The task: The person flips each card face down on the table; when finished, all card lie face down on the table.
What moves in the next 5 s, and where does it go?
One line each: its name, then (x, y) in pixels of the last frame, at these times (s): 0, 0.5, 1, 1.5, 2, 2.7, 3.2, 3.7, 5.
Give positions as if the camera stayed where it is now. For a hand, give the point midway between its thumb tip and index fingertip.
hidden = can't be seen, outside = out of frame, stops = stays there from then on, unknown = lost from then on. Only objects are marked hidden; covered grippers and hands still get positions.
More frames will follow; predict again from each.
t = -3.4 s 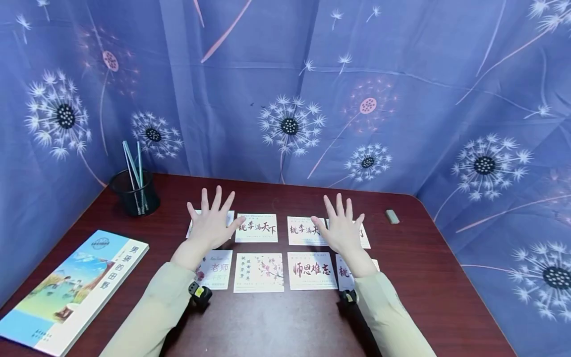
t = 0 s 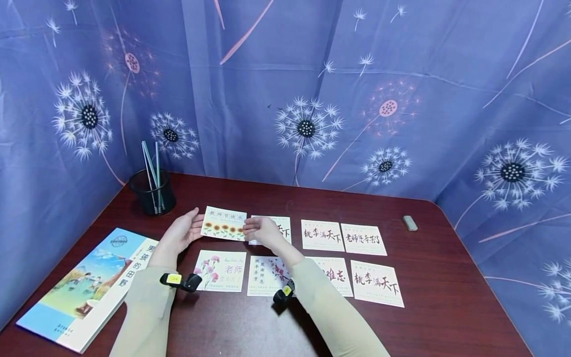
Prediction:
sunflower greeting card: (224, 224) (223, 222) (223, 219) (225, 213) (227, 212) (225, 223) (226, 226) stops
left hand: (204, 213) (204, 211) (205, 206) (210, 198) (214, 196) (212, 207) (212, 211) (211, 211) (246, 210)
right hand: (245, 230) (231, 219) (220, 216) (223, 204) (231, 204) (244, 220) (250, 224) (252, 223) (293, 228)

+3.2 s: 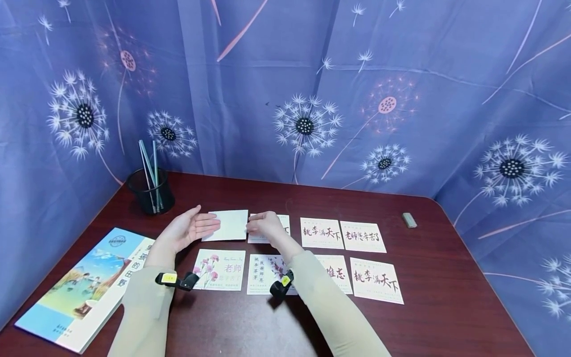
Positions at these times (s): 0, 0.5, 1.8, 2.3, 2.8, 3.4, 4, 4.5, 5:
pale green card with red calligraphy: (269, 229) (269, 229) (269, 229) (269, 229) (270, 227) (271, 226) (271, 223) (272, 221) (272, 214)
left hand: (211, 210) (210, 211) (244, 208) (245, 210) (243, 209) (250, 214) (251, 211) (254, 208) (260, 200)
right hand: (249, 223) (251, 222) (293, 226) (292, 228) (293, 227) (293, 227) (277, 218) (269, 212) (273, 203)

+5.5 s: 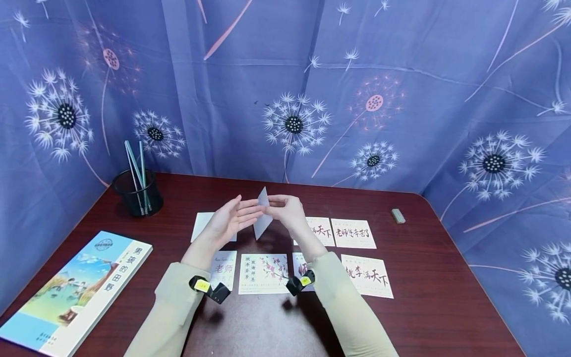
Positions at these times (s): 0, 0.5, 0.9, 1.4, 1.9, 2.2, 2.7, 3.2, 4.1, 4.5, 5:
pale green card with red calligraphy: (263, 213) (264, 215) (265, 223) (265, 226) stops
left hand: (251, 198) (249, 202) (246, 208) (246, 212) (246, 214) (245, 213) (256, 213) (284, 216) (289, 217) stops
right hand: (267, 202) (279, 210) (282, 218) (284, 224) (289, 223) (293, 224) (305, 223) (330, 223) (338, 229) stops

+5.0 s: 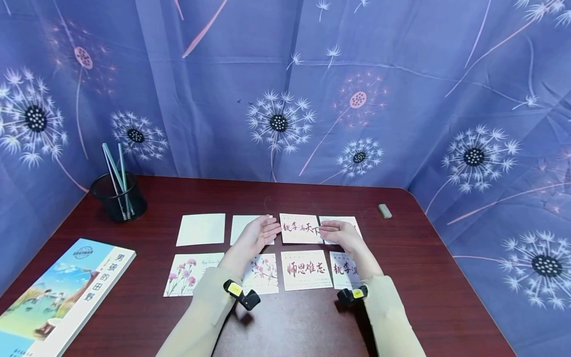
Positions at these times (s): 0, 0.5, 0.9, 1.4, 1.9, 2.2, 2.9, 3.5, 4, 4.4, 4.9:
pale pink card with red calligraphy (桃李满天下): (301, 228) (301, 227) (301, 228) (300, 226) (301, 224) (303, 224) (305, 220) (308, 218) (305, 218) (306, 224) (303, 228)
right hand: (323, 229) (323, 228) (322, 228) (316, 225) (306, 217) (304, 216) (309, 208) (313, 208) (318, 211) (319, 219) (318, 226)

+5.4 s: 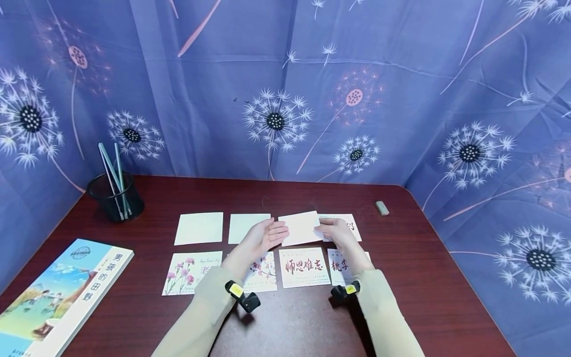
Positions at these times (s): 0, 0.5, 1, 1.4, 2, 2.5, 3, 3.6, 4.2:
right hand: (319, 224) (323, 223) (326, 222) (336, 223) (363, 222) stops

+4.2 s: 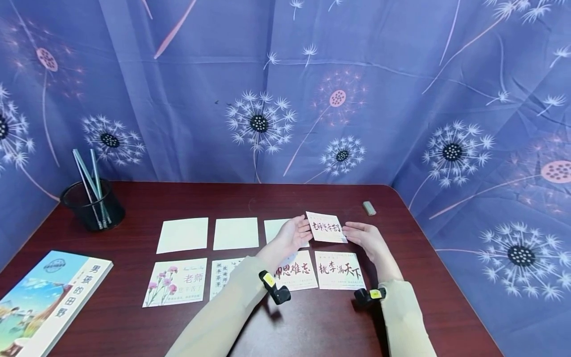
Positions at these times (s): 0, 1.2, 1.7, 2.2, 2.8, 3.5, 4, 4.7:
left hand: (310, 220) (315, 215) (320, 208) (322, 209) (312, 220) (310, 224) unknown
right hand: (348, 226) (331, 215) (335, 207) (339, 210) (346, 222) (350, 224) (356, 223) (328, 219)

